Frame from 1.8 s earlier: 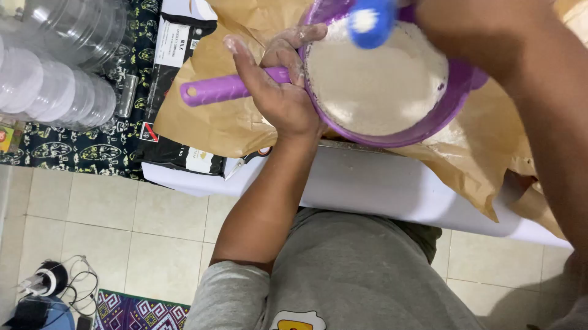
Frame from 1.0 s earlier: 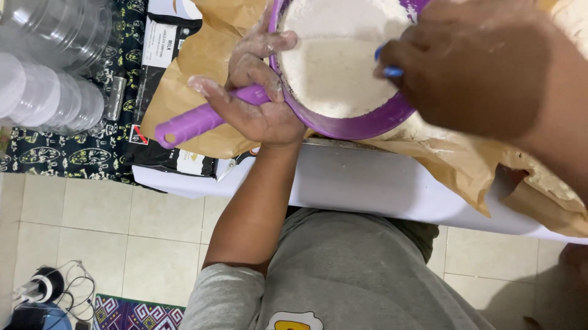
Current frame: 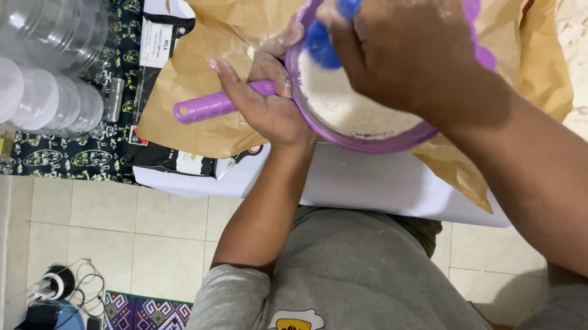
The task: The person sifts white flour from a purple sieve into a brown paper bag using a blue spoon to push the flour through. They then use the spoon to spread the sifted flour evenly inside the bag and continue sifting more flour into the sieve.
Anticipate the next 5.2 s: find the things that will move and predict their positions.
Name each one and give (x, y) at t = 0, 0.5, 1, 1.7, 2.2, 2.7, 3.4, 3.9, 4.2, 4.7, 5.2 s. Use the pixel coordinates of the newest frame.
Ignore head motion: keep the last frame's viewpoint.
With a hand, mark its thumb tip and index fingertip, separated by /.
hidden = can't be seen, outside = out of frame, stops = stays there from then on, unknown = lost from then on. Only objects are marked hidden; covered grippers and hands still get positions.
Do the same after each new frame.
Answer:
purple plastic sieve: (354, 96) (354, 92) (343, 78) (328, 55) (365, 60) (371, 64) (370, 59) (366, 63) (375, 62) (357, 52) (389, 56)
blue plastic spoon: (331, 35) (345, 67) (341, 70) (382, 15) outside outside outside outside (470, 24) (504, 45) (529, 19)
left hand: (214, 65)/(278, 99) (203, 71)/(270, 101) (185, 65)/(252, 89) (164, 49)/(233, 71) (200, 25)/(263, 48) (211, 20)/(246, 34) (202, 19)/(267, 32) (212, 33)/(270, 66) (215, 53)/(274, 85) (208, 113)/(294, 107) (221, 65)/(287, 94)
right hand: (335, 20)/(375, 48) (355, 48)/(360, 70) (342, 51)/(348, 65) (436, 3)/(473, 41) outside/(474, 4) unknown

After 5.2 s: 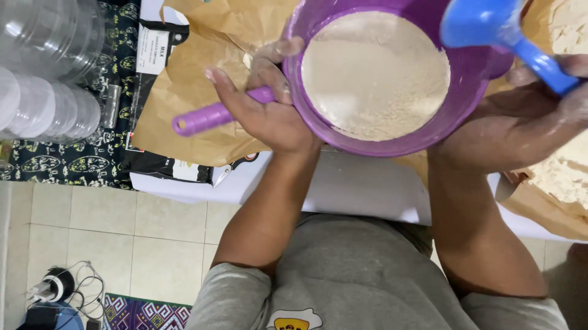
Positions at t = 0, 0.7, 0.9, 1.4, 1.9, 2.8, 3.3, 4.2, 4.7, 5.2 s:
purple plastic sieve: (377, 73) (368, 74) (339, 62) (346, 65) (351, 68) (342, 65) (289, 53) (331, 68) (322, 70) (343, 68)
blue plastic spoon: (514, 39) (505, 43) (521, 42) (495, 42) (522, 32) (486, 36) (479, 66) (383, 73) (387, 20) (357, 8)
left hand: (211, 81)/(277, 108) (201, 80)/(269, 89) (191, 79)/(258, 101) (199, 73)/(257, 96) (194, 70)/(263, 91) (171, 71)/(241, 92) (128, 88)/(208, 99) (172, 73)/(247, 101) (159, 69)/(227, 97) (180, 56)/(231, 74)
right hand: outside/(532, 97) (558, 92)/(562, 88) (578, 88)/(541, 87) (576, 67)/(534, 59) outside/(570, 57) (587, 60)/(542, 50) (576, 75)/(535, 79) (390, 61)/(382, 67) outside/(442, 23) outside

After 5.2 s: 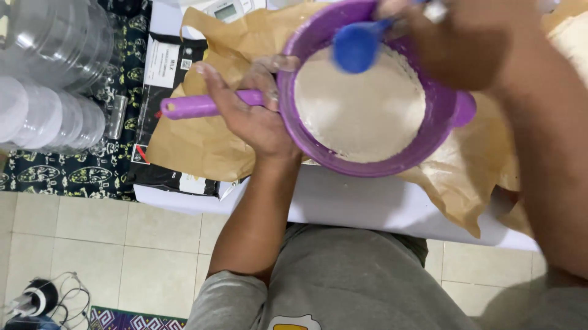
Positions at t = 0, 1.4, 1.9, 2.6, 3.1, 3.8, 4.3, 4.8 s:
purple plastic sieve: (362, 93) (376, 98) (390, 56) (389, 28) (383, 56) (421, 102) (438, 100) (395, 87)
blue plastic spoon: (372, 35) (374, 36) (465, 22) outside outside (550, 62) (560, 75) (527, 63)
left hand: (204, 77)/(254, 96) (218, 67)/(281, 109) outside/(281, 41) outside/(270, 39) (208, 42)/(266, 83) (253, 68)/(306, 111) (300, 57)/(337, 70) (235, 65)/(290, 100)
right hand: (383, 18)/(378, 27) (394, 2)/(427, 39) (457, 27)/(465, 13) outside outside outside/(553, 96) (532, 101)/(566, 96) (532, 87)/(537, 88)

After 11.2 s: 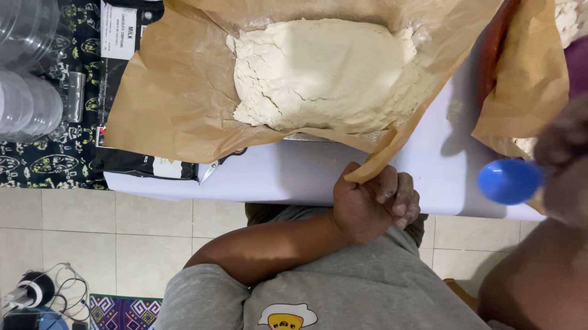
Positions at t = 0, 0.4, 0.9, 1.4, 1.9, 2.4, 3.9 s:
blue plastic spoon: (514, 181) (455, 167) (457, 173) (508, 158) (520, 160) (508, 169) (478, 142)
brown paper holding sifted flour: (312, 78) (310, 80) (312, 80) (325, 80) (321, 83) (330, 84) (320, 81)
left hand: (370, 170)/(378, 203) (374, 184)/(377, 206) (412, 197)/(425, 223) (434, 208)/(411, 230) (156, 128)/(140, 122) (210, 99)/(193, 131) (147, 113)/(150, 121)
right hand: (538, 154)/(565, 131) (456, 100)/(455, 69) (459, 99)/(465, 78) (481, 127)/(502, 80) (538, 60)/(550, 96) (504, 78)/(507, 52) (509, 3)/(450, 33)

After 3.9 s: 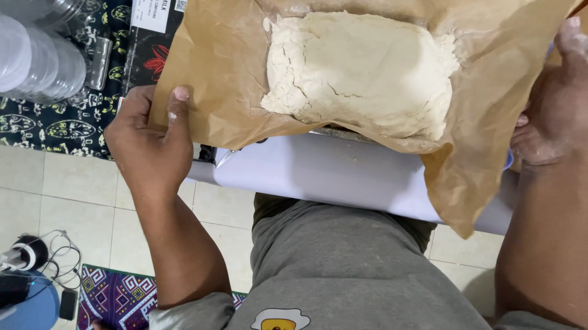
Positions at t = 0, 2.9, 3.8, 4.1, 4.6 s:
blue plastic spoon: (508, 159) (501, 51) (423, 56) (434, 46) (453, 37)
left hand: (178, 90)/(178, 98) (372, 200)/(376, 185) (362, 170)/(337, 184) (361, 171)/(337, 186) (357, 171)/(331, 185)
right hand: (567, 21)/(495, 45) (552, 122)/(520, 85) (438, 95)/(430, 80) (451, 80)/(445, 73) (483, 58)/(478, 41)

